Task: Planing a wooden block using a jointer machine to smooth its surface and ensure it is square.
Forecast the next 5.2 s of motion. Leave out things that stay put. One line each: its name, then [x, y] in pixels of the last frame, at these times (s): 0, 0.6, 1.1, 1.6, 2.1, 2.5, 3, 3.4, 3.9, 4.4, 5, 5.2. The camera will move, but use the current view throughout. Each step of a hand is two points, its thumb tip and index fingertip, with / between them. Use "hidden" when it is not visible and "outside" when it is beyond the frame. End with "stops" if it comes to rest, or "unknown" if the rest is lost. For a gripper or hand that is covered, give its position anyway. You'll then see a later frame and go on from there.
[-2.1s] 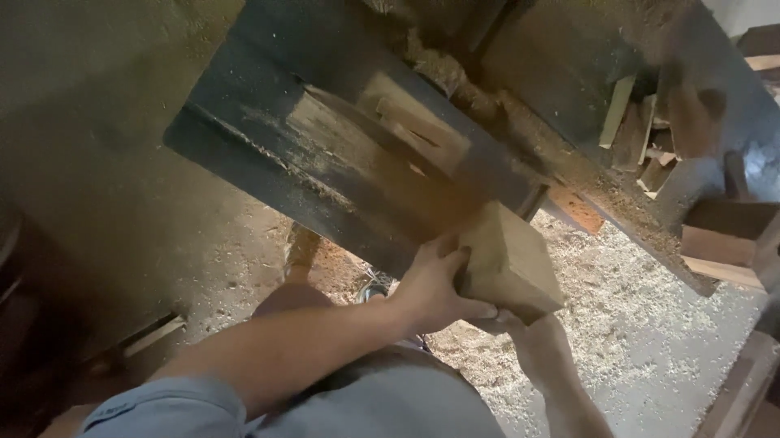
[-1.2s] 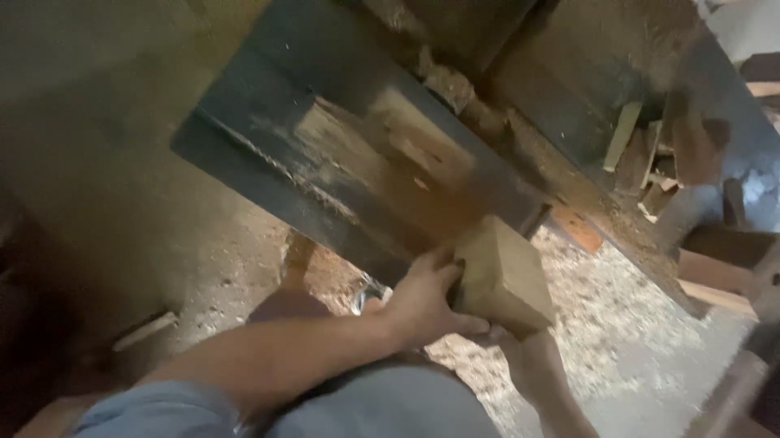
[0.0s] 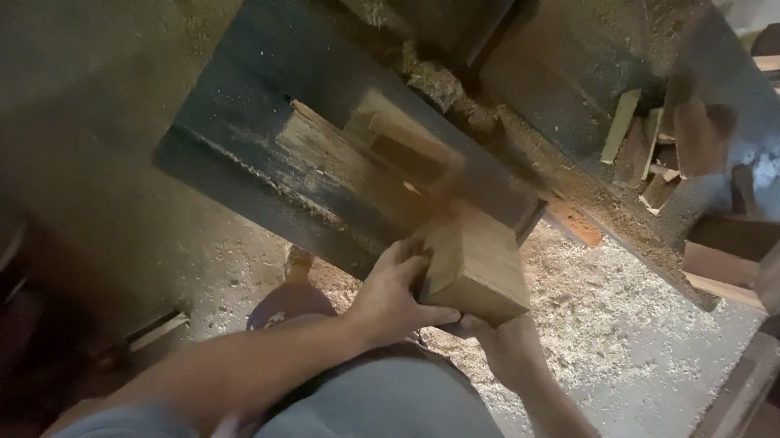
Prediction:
thick faceted wooden block: [474, 265] [463, 260] [457, 256] [451, 254] [447, 247] [441, 242] [433, 236] [428, 232] [394, 224] [379, 256] [392, 286] [405, 302]
left hand: [456, 316]/[432, 276] [446, 309]/[428, 271] [437, 303]/[419, 263] [431, 299]/[411, 265] [425, 295]/[410, 254] [421, 291]/[405, 252] [412, 284]/[397, 242] [405, 282]/[391, 233] [371, 266]/[353, 210] [358, 294]/[337, 234] [392, 315]/[354, 284] [399, 326]/[364, 295]
right hand: [462, 320]/[460, 319] [455, 314]/[450, 320] [444, 311]/[445, 323] [437, 302]/[450, 318] [428, 296]/[442, 310] [426, 294]/[435, 316] [417, 288]/[444, 317] [410, 280]/[426, 283] [384, 270]/[413, 228] [400, 339]/[419, 273] [517, 192]/[505, 164] [486, 201]/[481, 170]

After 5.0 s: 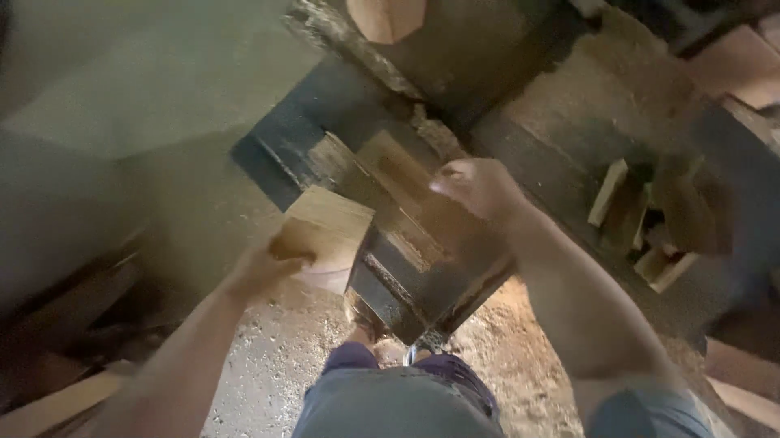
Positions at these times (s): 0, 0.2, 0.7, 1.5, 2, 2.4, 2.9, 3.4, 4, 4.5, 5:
thin wooden offcut: [408, 176] [404, 175] [454, 197] [456, 225] [456, 230] [454, 232] [457, 234] [473, 246] [482, 258] [484, 267] [476, 266]
left hand: [323, 267]/[308, 244] [320, 269]/[309, 247] [319, 261]/[308, 245] [327, 264]/[321, 240] [311, 272]/[319, 251] [320, 268]/[308, 244] [321, 267]/[313, 246] [325, 267]/[313, 244] [298, 275]/[269, 248] [466, 354]/[454, 295] [472, 357]/[465, 298]
right hand: [428, 180]/[437, 170] [419, 196]/[427, 180] [481, 221]/[482, 210] [473, 231]/[475, 217] [478, 233]/[475, 224] [477, 231]/[472, 223] [477, 235]/[474, 229] [499, 249]/[497, 238] [511, 264]/[510, 253] [505, 270]/[505, 256] [496, 275]/[492, 258]

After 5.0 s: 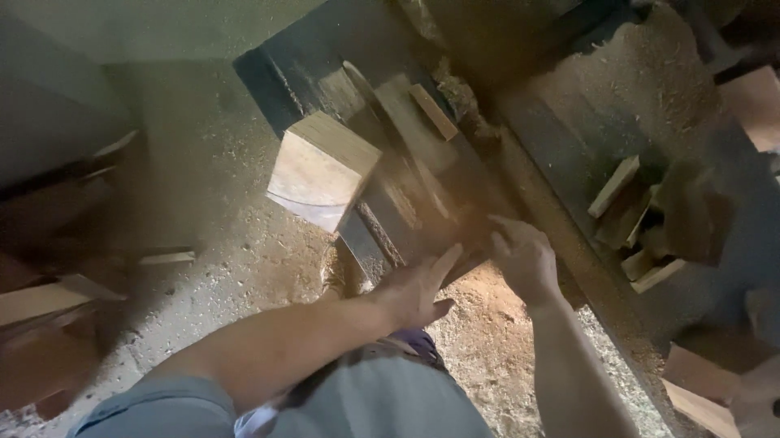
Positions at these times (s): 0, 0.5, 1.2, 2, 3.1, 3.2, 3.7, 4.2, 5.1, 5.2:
thin wooden offcut: [469, 229] [466, 226] [466, 221] [463, 200] [475, 195] [476, 195] [516, 222] [751, 279] [681, 293] [681, 293]
left hand: [451, 308]/[456, 250] [459, 297]/[483, 272] [454, 269]/[485, 262] [454, 273]/[464, 261] [412, 308]/[448, 288] [412, 318]/[434, 291] [387, 313]/[409, 293] [359, 321]/[374, 298] [258, 264]/[264, 250] [236, 219]/[237, 212]
right hand: [491, 236]/[491, 219] [479, 245]/[481, 227] [476, 247]/[475, 236] [446, 228]/[461, 220] [504, 220]/[514, 221] [505, 221]/[512, 221] [539, 251]/[534, 256] [768, 323]/[756, 322] [523, 310]/[524, 310] [451, 314]/[452, 307]

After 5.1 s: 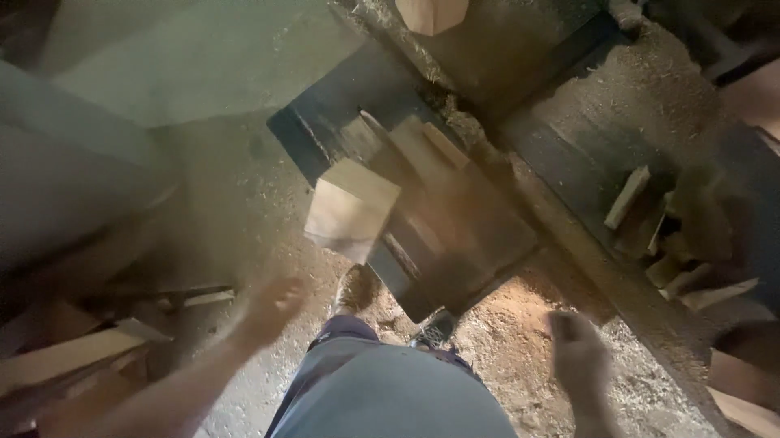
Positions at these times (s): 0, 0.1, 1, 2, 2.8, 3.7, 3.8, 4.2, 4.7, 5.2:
thick faceted wooden block: [351, 211] [351, 211] [338, 209] [412, 241] [439, 235] [434, 232] [431, 228] [425, 220] [421, 217] [417, 217]
left hand: [300, 295]/[304, 282] [280, 257]/[279, 250] [275, 219]/[305, 195] [365, 246]/[384, 233] [390, 226]/[407, 216] [387, 222]/[397, 215] [387, 219]/[397, 216] [377, 211]/[389, 206] [377, 217]/[392, 203] [373, 211]/[388, 198]
right hand: [547, 322]/[549, 322] [479, 330]/[479, 323] [319, 230]/[323, 241] [388, 256]/[378, 262] [432, 262]/[428, 273] [429, 258]/[425, 280] [424, 247]/[415, 264] [416, 249]/[407, 265] [408, 234]/[406, 250] [405, 238]/[405, 268]

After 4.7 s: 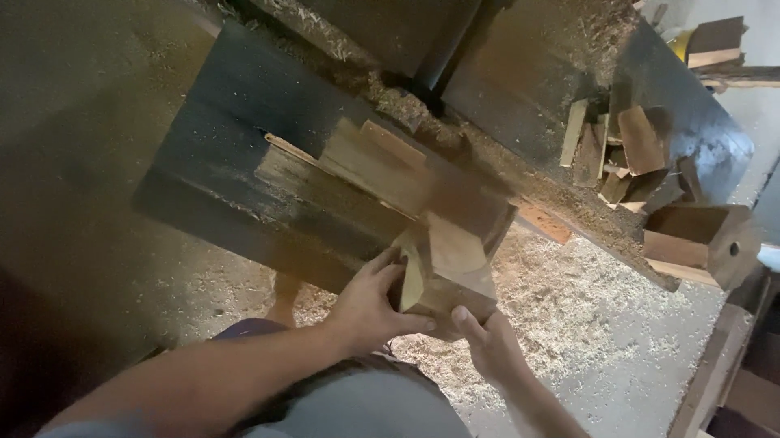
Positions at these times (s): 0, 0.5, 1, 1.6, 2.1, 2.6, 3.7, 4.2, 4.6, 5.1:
thick faceted wooden block: [446, 271] [440, 271] [431, 269] [419, 262] [408, 258] [320, 250] [427, 314] [441, 301] [466, 290] [462, 287]
left hand: [434, 326]/[418, 280] [425, 321]/[406, 271] [415, 317]/[400, 266] [401, 311]/[382, 254] [390, 309]/[374, 252] [311, 315]/[289, 246] [409, 359]/[406, 328] [414, 349]/[406, 313] [444, 330]/[434, 301] [440, 326]/[427, 303]
right hand: [454, 308]/[440, 307] [444, 306]/[454, 332] [432, 303]/[446, 331] [420, 297]/[425, 317] [410, 293]/[416, 316] [305, 290]/[347, 282] [466, 308]/[458, 351] [449, 332]/[448, 323] [476, 322]/[479, 321] [467, 319]/[469, 327]

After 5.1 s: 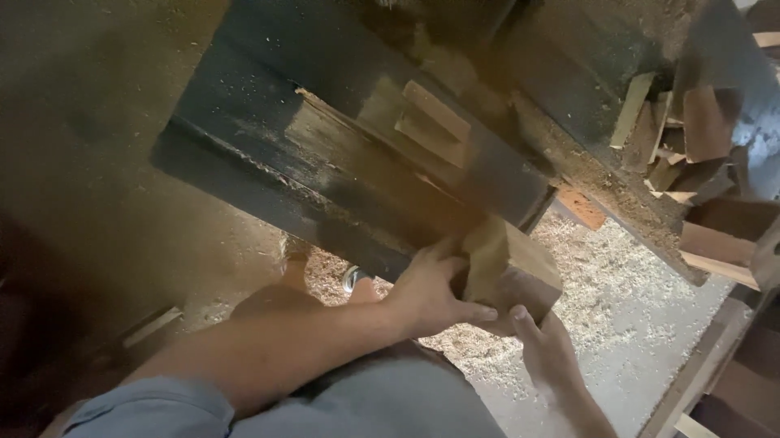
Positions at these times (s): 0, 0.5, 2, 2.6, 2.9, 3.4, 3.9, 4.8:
thick faceted wooden block: [511, 271] [509, 272] [483, 266] [473, 262] [469, 261] [464, 255] [458, 252] [470, 248]
left hand: [493, 313]/[473, 287] [490, 314]/[475, 283] [461, 309]/[446, 266] [451, 305]/[437, 265] [445, 303]/[435, 260] [442, 295]/[429, 260] [434, 292]/[422, 249] [433, 287]/[435, 223]
right hand: [513, 305]/[506, 312] [513, 303]/[503, 316] [483, 297]/[476, 299] [475, 292]/[472, 278] [472, 290]/[468, 287] [463, 287]/[465, 288] [457, 284]/[464, 287] [469, 283]/[482, 257]

